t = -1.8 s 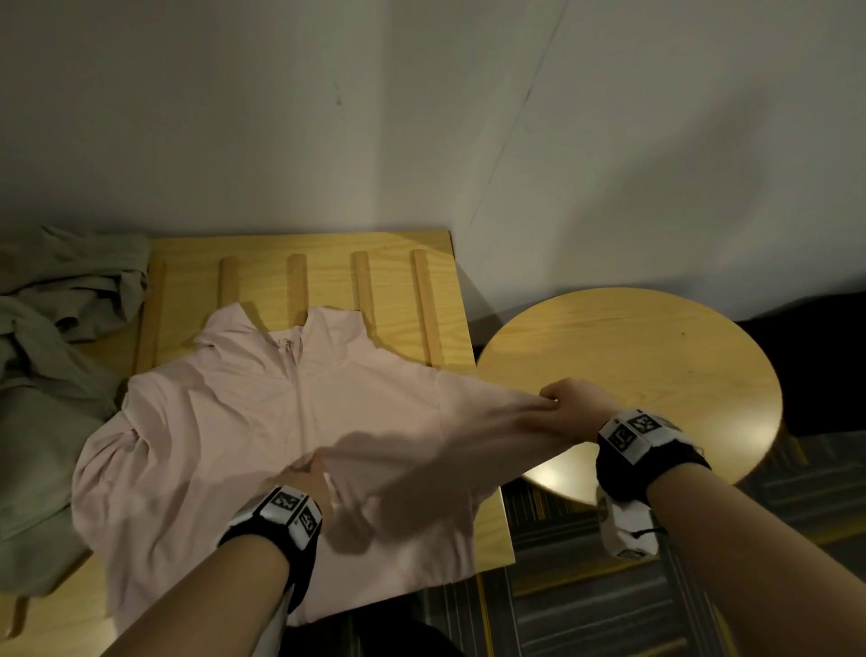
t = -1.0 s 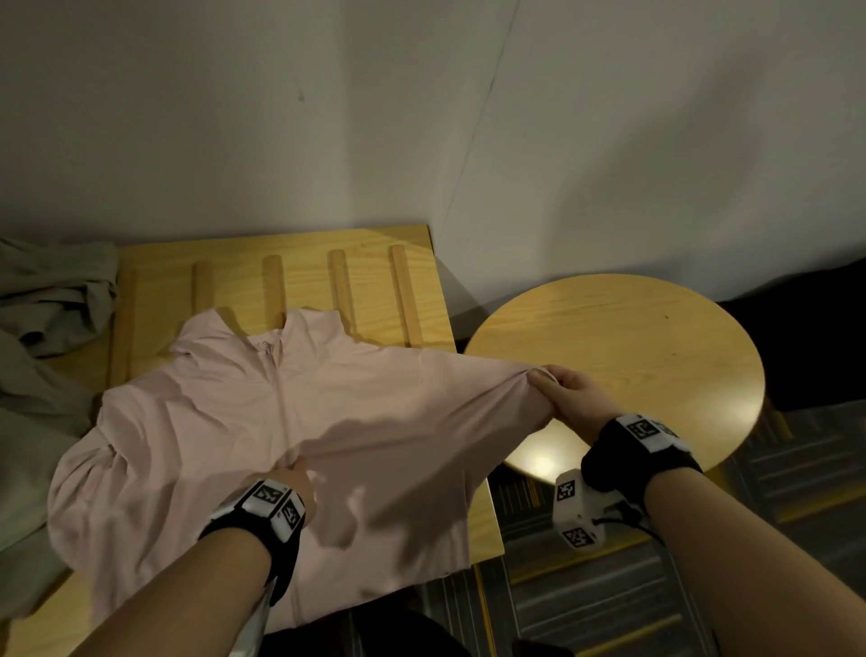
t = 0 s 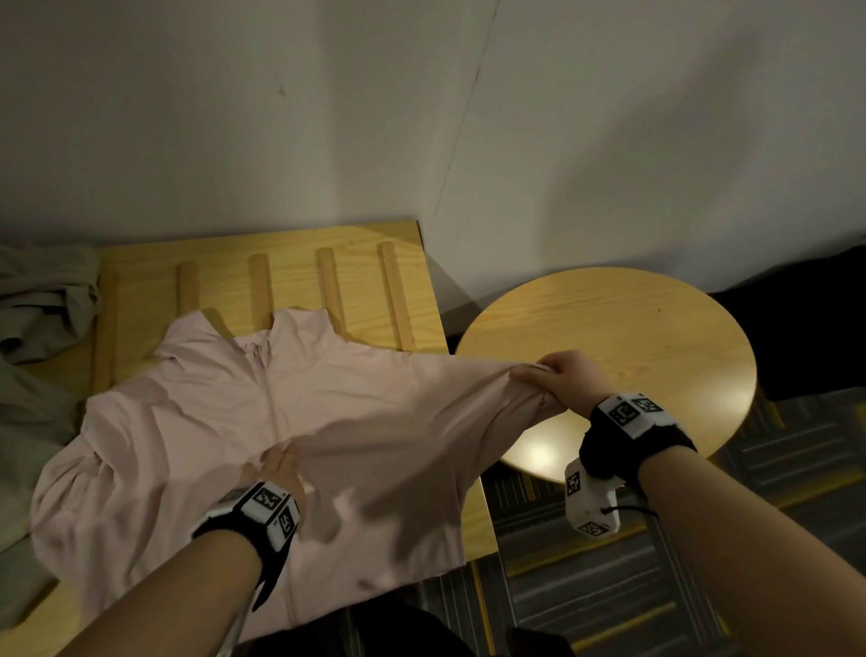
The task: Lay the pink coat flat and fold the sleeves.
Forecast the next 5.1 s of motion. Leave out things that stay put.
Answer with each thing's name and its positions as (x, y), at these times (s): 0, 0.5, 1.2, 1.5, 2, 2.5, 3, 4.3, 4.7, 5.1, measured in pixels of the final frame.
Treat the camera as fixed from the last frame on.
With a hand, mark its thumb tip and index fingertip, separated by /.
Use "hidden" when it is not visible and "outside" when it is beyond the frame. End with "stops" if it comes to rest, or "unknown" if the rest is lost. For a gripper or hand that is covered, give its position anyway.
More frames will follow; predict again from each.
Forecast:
left hand: (292, 484)/(288, 442) (298, 495)/(285, 444) (314, 478)/(297, 438) (310, 475)/(299, 437) (308, 473)/(302, 449) (313, 469)/(300, 439) (314, 470)/(300, 435) (307, 472)/(302, 431) (168, 497)/(143, 450) (64, 523)/(23, 499)
right hand: (512, 369)/(533, 393) (521, 363)/(513, 378) (535, 366)/(549, 372) (572, 395)/(596, 398) (589, 365)/(615, 388) (608, 436)/(618, 436) (631, 400)/(665, 412) (419, 460)/(394, 407) (413, 456)/(397, 410) (316, 479)/(296, 427)

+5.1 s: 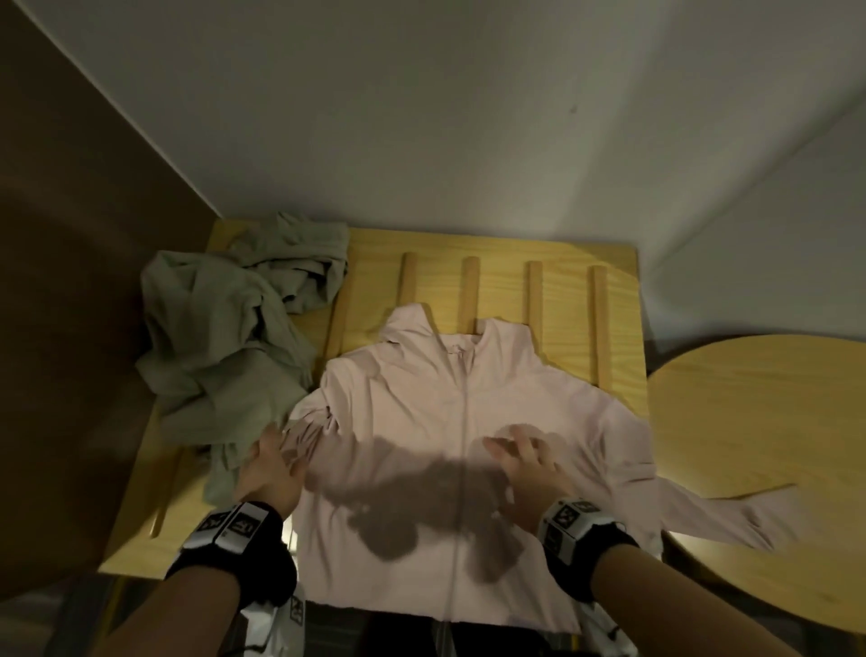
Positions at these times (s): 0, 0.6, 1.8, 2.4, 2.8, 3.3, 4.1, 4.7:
pink hooded coat: (461, 474) (460, 470) (425, 493) (413, 502) (409, 498) (416, 495) (456, 479) (455, 489)
left hand: (301, 458)/(275, 426) (274, 433)/(271, 438) (107, 406)/(86, 414) (37, 405)/(6, 415) outside outside (353, 395)/(351, 373) (394, 406)/(375, 370)
right hand: (495, 493)/(483, 435) (491, 494)/(480, 443) (490, 488)/(487, 441) (498, 481)/(488, 439) (493, 476)/(487, 436) (490, 475)/(487, 433) (516, 408)/(514, 378) (528, 414)/(528, 397)

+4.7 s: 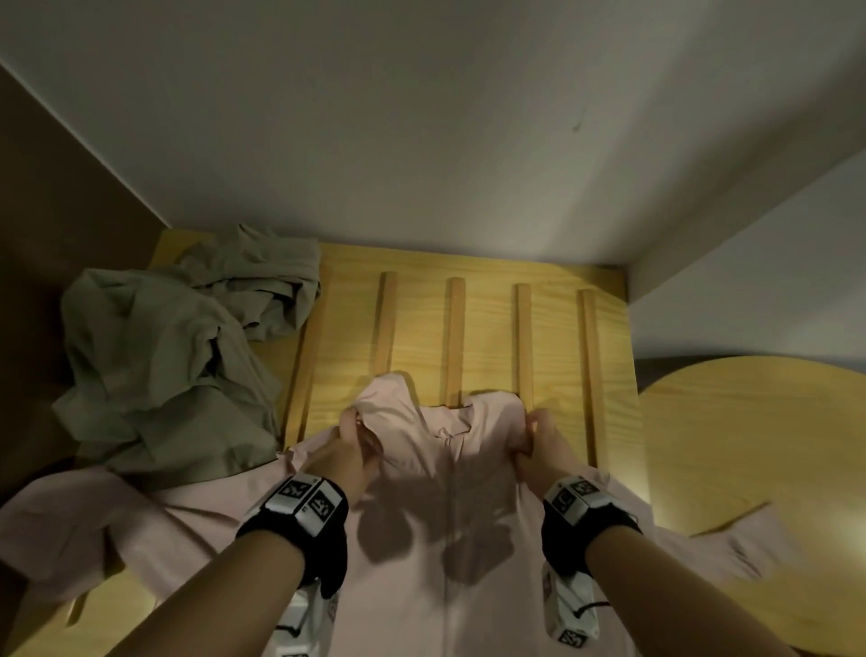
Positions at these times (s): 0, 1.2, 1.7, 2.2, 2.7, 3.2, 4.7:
pink hooded coat: (447, 542) (451, 420) (452, 416) stops
left hand: (375, 447)/(352, 405) (379, 303)/(371, 317) (400, 281)/(407, 288) (398, 275)/(393, 260) (419, 244)/(427, 207) (406, 261)/(404, 244) (390, 272)/(398, 271)
right hand: (522, 451)/(522, 433) (513, 307)/(526, 308) (514, 305)/(501, 283) (489, 294)/(511, 267) (508, 263)/(522, 209) (513, 298)/(514, 265) (493, 273)/(497, 267)

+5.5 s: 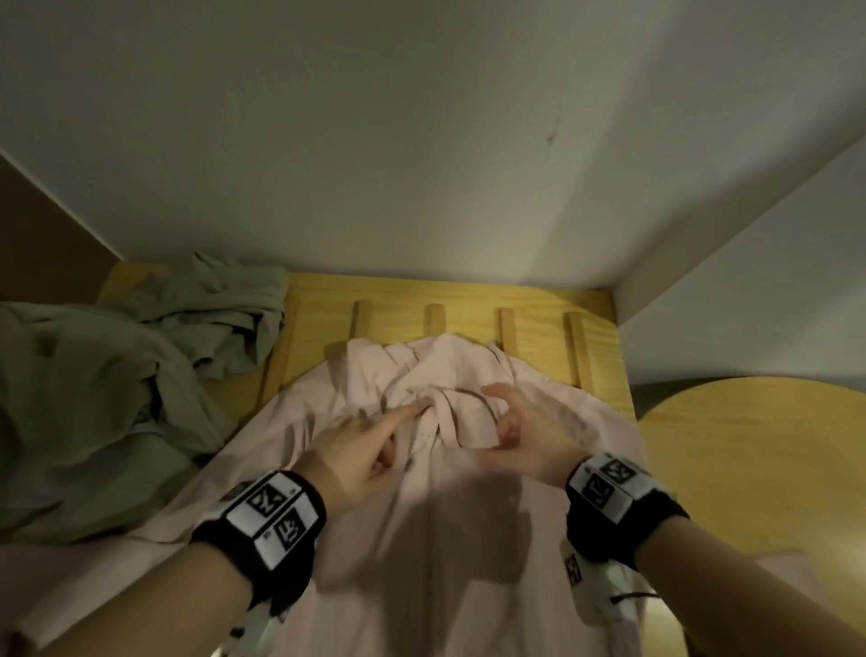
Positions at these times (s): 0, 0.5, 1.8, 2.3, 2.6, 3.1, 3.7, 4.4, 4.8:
pink hooded coat: (436, 515) (436, 524) (434, 537) (432, 538) (433, 541) (431, 538) (432, 534) stops
left hand: (401, 459)/(429, 398) (406, 432)/(408, 423) (421, 383)/(413, 385) (413, 523)/(406, 515) (417, 488)/(409, 531) (417, 533)/(417, 485) (395, 476)/(380, 497) (375, 416)/(346, 416) (385, 427)/(367, 416)
right hand: (474, 454)/(476, 391) (471, 426)/(472, 425) (475, 402)/(488, 415) (474, 525)/(465, 492) (480, 520)/(483, 522) (474, 531)/(510, 535) (486, 480)/(509, 491) (499, 417)/(517, 428) (503, 402)/(518, 431)

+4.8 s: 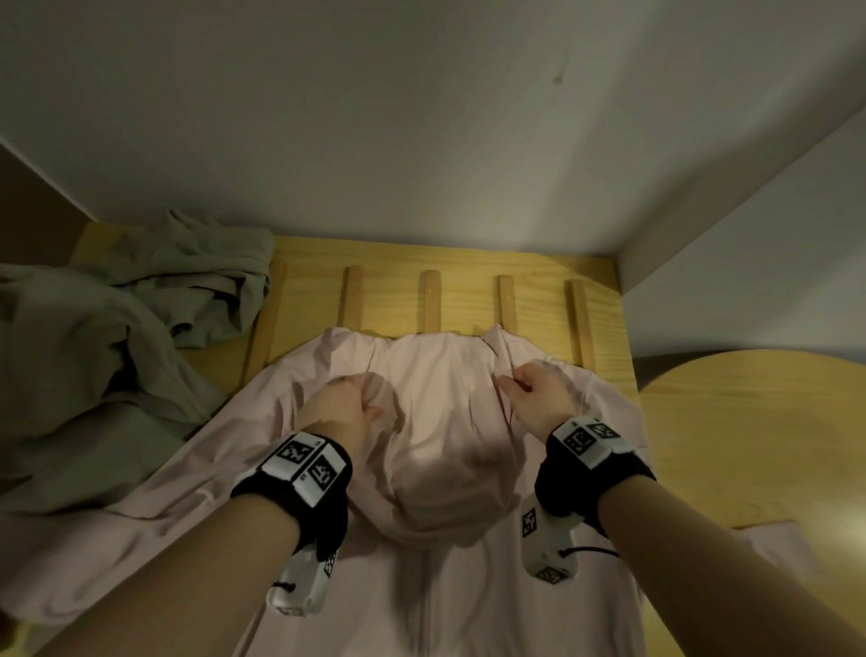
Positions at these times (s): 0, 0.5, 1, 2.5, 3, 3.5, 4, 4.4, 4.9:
pink hooded coat: (429, 501) (432, 502) (430, 504) (432, 456) (427, 465) (426, 466) (416, 478) (416, 487) (405, 489)
left hand: (377, 398)/(359, 386) (342, 393)/(341, 383) (354, 353)/(315, 345) (280, 352)/(262, 328) (206, 336)/(199, 348) (210, 334)/(178, 327) (225, 364)/(199, 363) (225, 390)/(212, 407) (208, 451)/(171, 457)
right hand: (501, 372)/(516, 402) (530, 375)/(530, 400) (496, 354)/(510, 347) (434, 381)/(425, 329) (388, 444)/(369, 386) (386, 443)/(363, 388) (379, 449)/(365, 389) (268, 423)/(237, 350) (269, 368)/(274, 374)

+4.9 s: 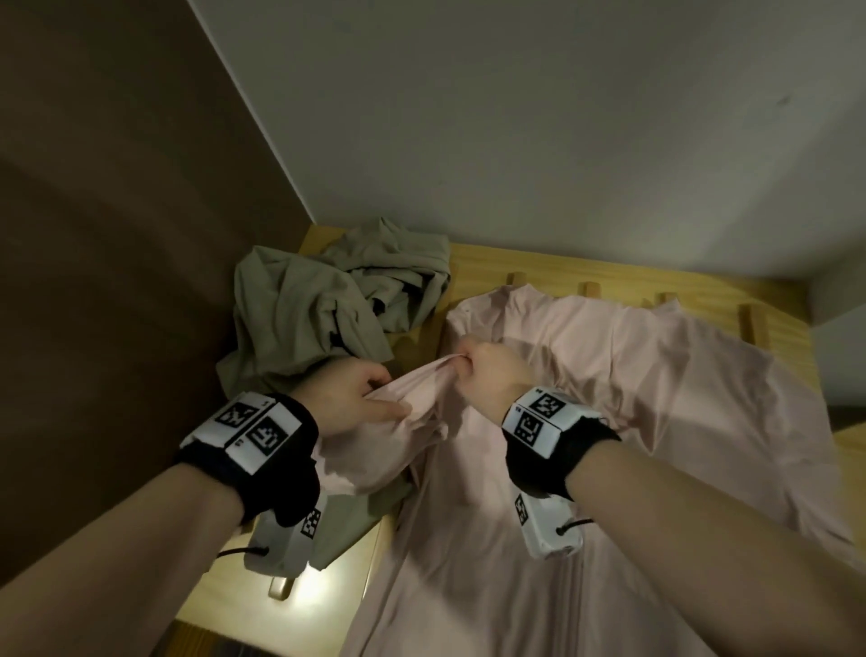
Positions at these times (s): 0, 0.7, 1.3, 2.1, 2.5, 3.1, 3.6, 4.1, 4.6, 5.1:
pink hooded coat: (575, 477) (555, 471) (537, 473) (531, 470) (533, 470) (535, 479) (531, 486) (533, 489) stops
left hand: (414, 409)/(385, 409) (278, 430)/(216, 442) (213, 435)/(191, 450) (238, 468)/(229, 431) (265, 515)/(239, 517) (292, 422)/(290, 408) (326, 427)/(304, 440) (282, 439)/(269, 435) (160, 450)/(158, 450) (228, 519)/(186, 513)
right hand: (456, 351)/(455, 358) (455, 338)/(456, 333) (428, 338)/(419, 317) (336, 387)/(346, 382) (331, 388)/(341, 382) (317, 410)/(342, 398) (309, 399)/(302, 400) (344, 359)/(338, 360) (348, 368)/(343, 362) (353, 374)/(343, 366)

